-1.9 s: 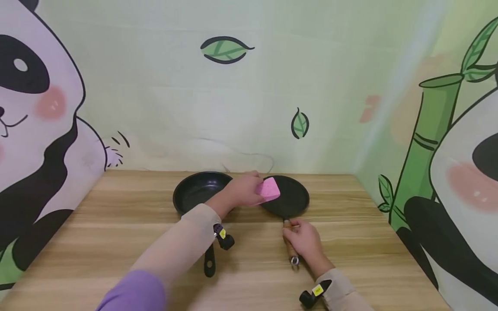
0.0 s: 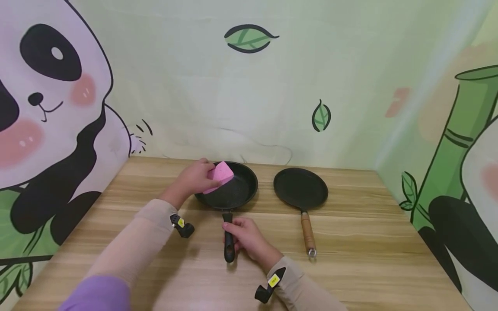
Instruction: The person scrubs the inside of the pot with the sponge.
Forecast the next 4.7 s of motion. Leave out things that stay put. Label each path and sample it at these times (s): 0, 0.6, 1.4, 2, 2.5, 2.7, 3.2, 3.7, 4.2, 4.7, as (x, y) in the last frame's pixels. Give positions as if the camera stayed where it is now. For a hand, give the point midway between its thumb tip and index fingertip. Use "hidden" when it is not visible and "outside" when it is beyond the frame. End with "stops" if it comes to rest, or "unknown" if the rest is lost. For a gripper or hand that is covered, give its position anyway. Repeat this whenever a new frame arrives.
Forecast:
pink sponge: (222, 174) (234, 181) (249, 184) (248, 201) (257, 195) (260, 196) (240, 202) (226, 194) (227, 179) (230, 173)
deep black frying pan with black handle: (226, 187) (232, 188) (232, 188) (240, 187) (241, 187) stops
left hand: (218, 175) (231, 181) (245, 186) (247, 197) (256, 193) (257, 194) (239, 196) (223, 187) (223, 172) (226, 168)
right hand: (223, 223) (230, 223) (232, 220) (236, 217) (236, 218) (236, 218) (240, 218) stops

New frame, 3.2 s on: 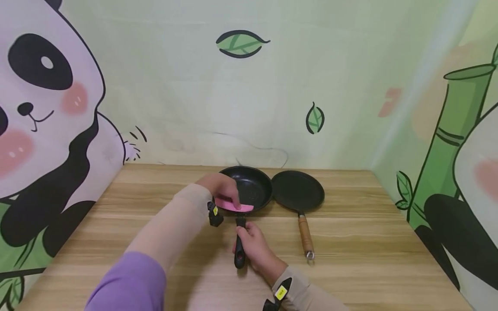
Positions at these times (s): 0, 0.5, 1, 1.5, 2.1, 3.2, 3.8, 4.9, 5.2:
pink sponge: (236, 206) (222, 199) (222, 183) (225, 178) (224, 203) (238, 206) (217, 190) (232, 173) (240, 175)
left hand: (235, 201) (218, 192) (218, 176) (222, 172) (221, 194) (239, 202) (215, 182) (229, 168) (236, 172)

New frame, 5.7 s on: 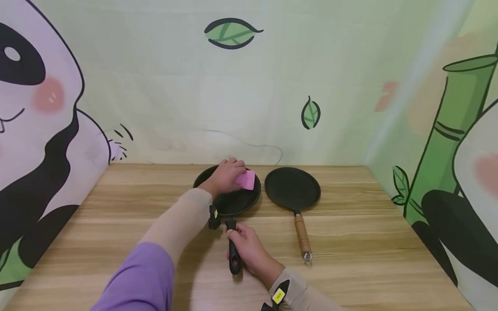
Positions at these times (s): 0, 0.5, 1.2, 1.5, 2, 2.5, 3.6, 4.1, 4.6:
pink sponge: (247, 180) (250, 189) (249, 190) (248, 186) (244, 182) (246, 197) (243, 187) (248, 198) (249, 201)
left hand: (242, 178) (245, 186) (245, 185) (244, 183) (241, 178) (244, 193) (239, 183) (241, 196) (241, 200)

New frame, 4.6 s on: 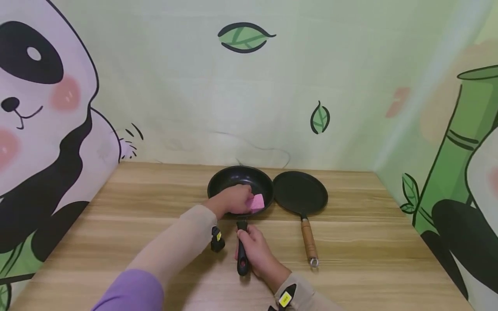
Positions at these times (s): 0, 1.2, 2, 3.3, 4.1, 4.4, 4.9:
pink sponge: (256, 203) (239, 204) (228, 191) (251, 202) (225, 189) (228, 180) (229, 187)
deep black frying pan with black handle: (240, 192) (232, 193) (233, 193) (235, 191) (230, 192) stops
left hand: (248, 202) (231, 201) (224, 189) (243, 202) (222, 186) (223, 177) (226, 183)

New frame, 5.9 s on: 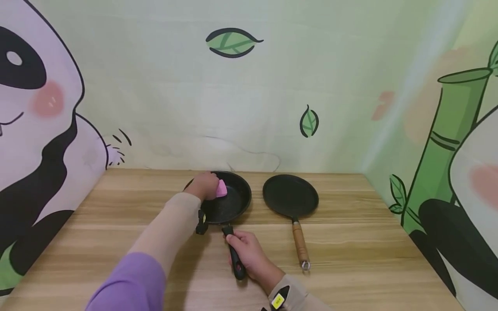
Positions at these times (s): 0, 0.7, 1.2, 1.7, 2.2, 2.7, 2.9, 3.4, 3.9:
pink sponge: (220, 188) (238, 197) (230, 210) (223, 196) (225, 178) (164, 168) (151, 173) (149, 192) (157, 205)
left hand: (214, 187) (231, 195) (223, 206) (218, 194) (220, 179) (167, 169) (157, 176) (153, 194) (161, 204)
right hand: (224, 231) (225, 231) (227, 230) (225, 227) (223, 226) (249, 214) (267, 205) (294, 192) (298, 196)

